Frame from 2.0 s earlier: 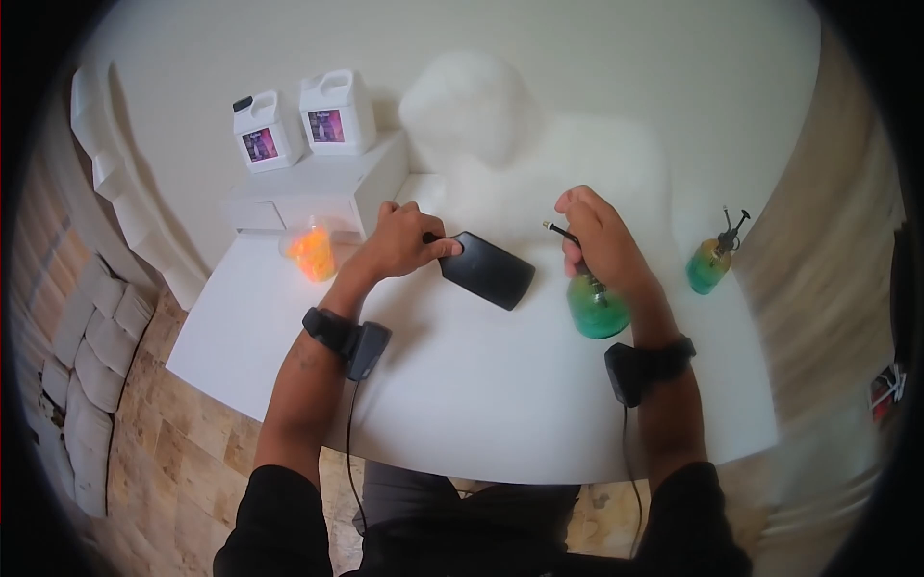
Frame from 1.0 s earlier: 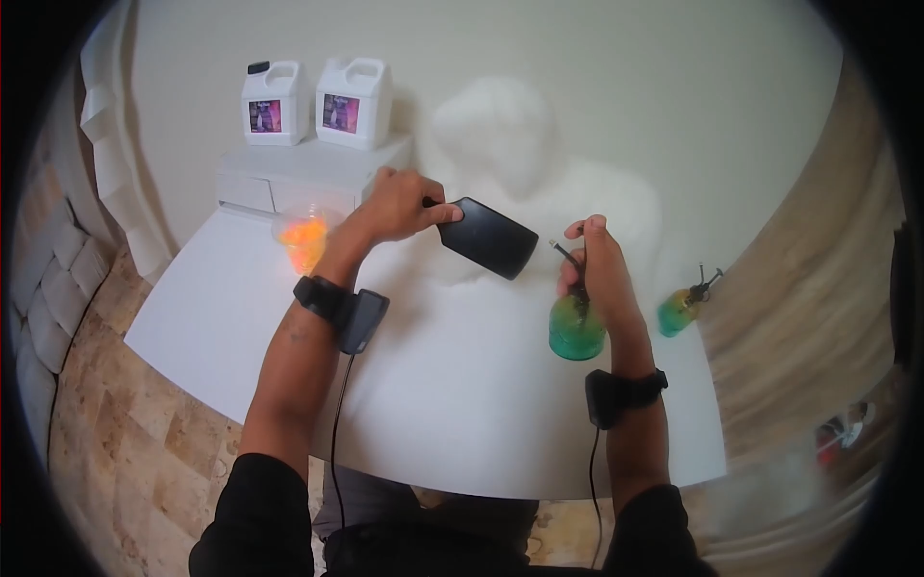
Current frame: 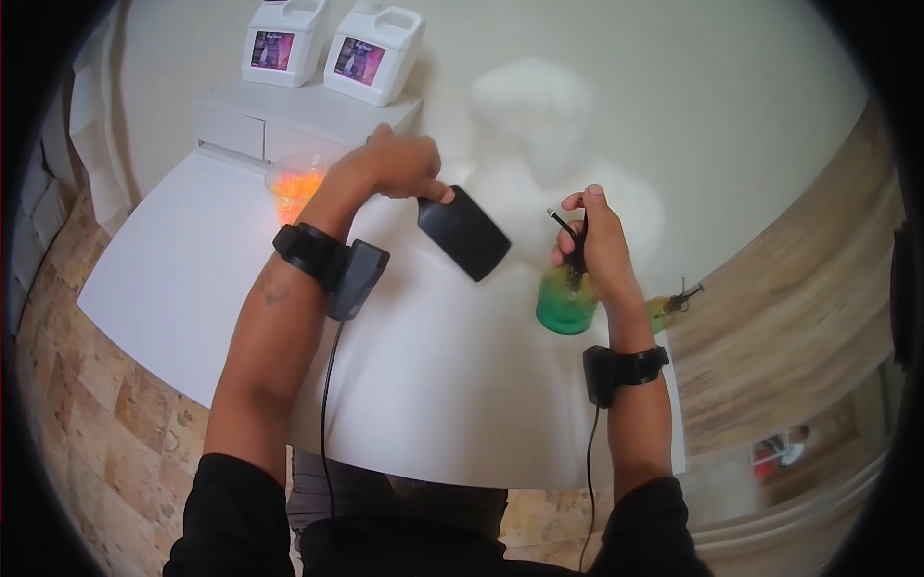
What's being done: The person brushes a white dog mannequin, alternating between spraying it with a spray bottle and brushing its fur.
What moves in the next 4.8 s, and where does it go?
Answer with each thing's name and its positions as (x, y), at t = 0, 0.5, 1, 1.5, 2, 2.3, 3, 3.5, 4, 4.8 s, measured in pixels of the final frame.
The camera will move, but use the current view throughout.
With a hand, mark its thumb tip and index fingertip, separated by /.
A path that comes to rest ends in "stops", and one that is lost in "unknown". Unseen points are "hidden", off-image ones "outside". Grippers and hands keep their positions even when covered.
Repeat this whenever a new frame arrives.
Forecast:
black paddle brush: (463, 231) (484, 234) (463, 240) (504, 220) (463, 248) (525, 205) (452, 236) (434, 166) (492, 223) (496, 206)
green and yellow spray bottle: (566, 297) (581, 313) (584, 309) (584, 300) (576, 326) (580, 298) stops
left hand: (444, 203)/(406, 196) (467, 199)/(432, 193) (449, 210)/(412, 199) (485, 197)/(457, 183) (449, 216)/(414, 204) (499, 185)/(472, 174) (433, 208)/(407, 196) (405, 139)/(372, 141) (477, 190)/(449, 179) (474, 175)/(445, 166)
right hand: (597, 182)/(566, 208) (596, 210)/(574, 223) (623, 195)/(589, 218) (609, 194)/(586, 208) (581, 228)/(563, 243) (611, 193)/(586, 210) (606, 204)/(583, 222) (612, 204)/(586, 221) stops

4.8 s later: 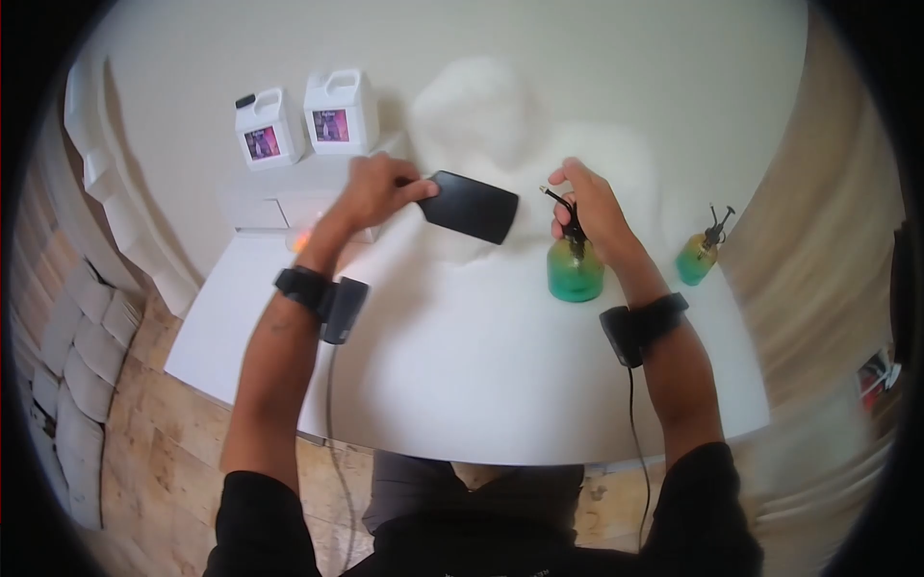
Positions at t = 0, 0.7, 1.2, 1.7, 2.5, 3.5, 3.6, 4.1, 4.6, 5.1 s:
black paddle brush: (468, 205) (442, 256) (493, 201) (472, 238) (509, 193) (506, 230) (510, 230) (523, 205) (539, 194) (528, 249)
green and yellow spray bottle: (575, 267) (596, 278) (601, 268) (619, 265) (636, 268) stops
left hand: (435, 187)/(414, 188) (418, 235)/(400, 225) (457, 186)/(441, 184) (445, 224)/(425, 215) (478, 185)/(454, 184) (475, 222)/(453, 219) (480, 221)/(456, 217) (493, 201)/(466, 202) (509, 193)/(483, 197) (500, 243)/(477, 243)
right hand: (569, 162)/(553, 186) (581, 170)/(569, 201) (604, 152)/(577, 186) (601, 164)/(591, 195) (623, 156)/(609, 187) (624, 159)/(616, 199) (620, 158)/(610, 200) (625, 153)/(607, 189) (624, 152)/(606, 190) (628, 152)/(612, 195)

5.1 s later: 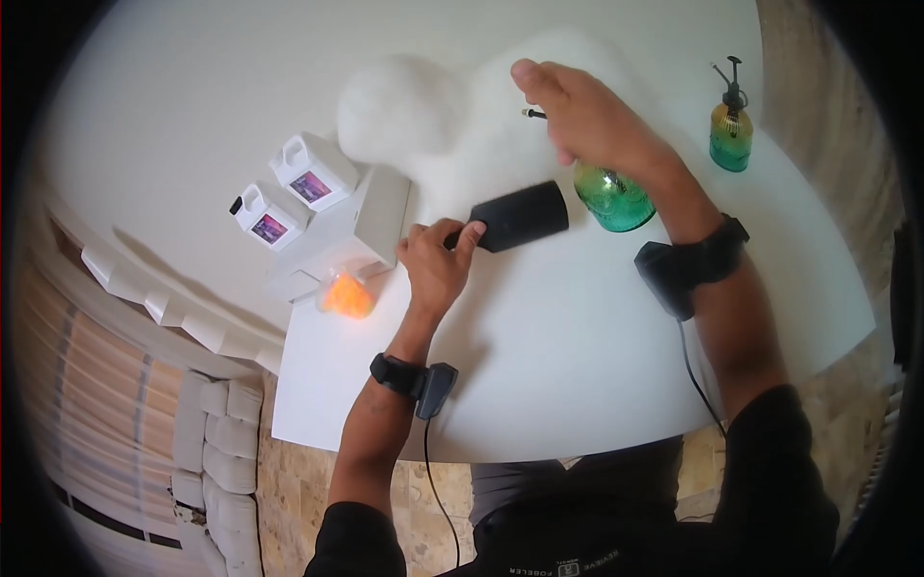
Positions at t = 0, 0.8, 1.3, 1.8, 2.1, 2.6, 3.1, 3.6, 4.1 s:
black paddle brush: (517, 216) (523, 214) (521, 214) (517, 272) (530, 282) (534, 287) (555, 266) (680, 176) (722, 221)
green and yellow spray bottle: (614, 192) (613, 190) (613, 198) (590, 213) (618, 229) (644, 248) (683, 234) (744, 195) (753, 183)
left hand: (480, 226)/(464, 235) (480, 226)/(470, 232) (479, 222)/(470, 227) (473, 269)/(464, 270) (486, 281)/(478, 286) (489, 291)/(483, 292) (526, 316)/(515, 315) (700, 243)/(691, 247) (738, 231)/(748, 246)
right hand: (511, 65)/(549, 119) (513, 61)/(550, 115) (515, 93)/(539, 128) (521, 104)/(523, 121) (601, 114)/(589, 135) (636, 144)/(622, 159) (683, 131)/(669, 147) (749, 111)/(739, 122) (758, 104)/(749, 117)

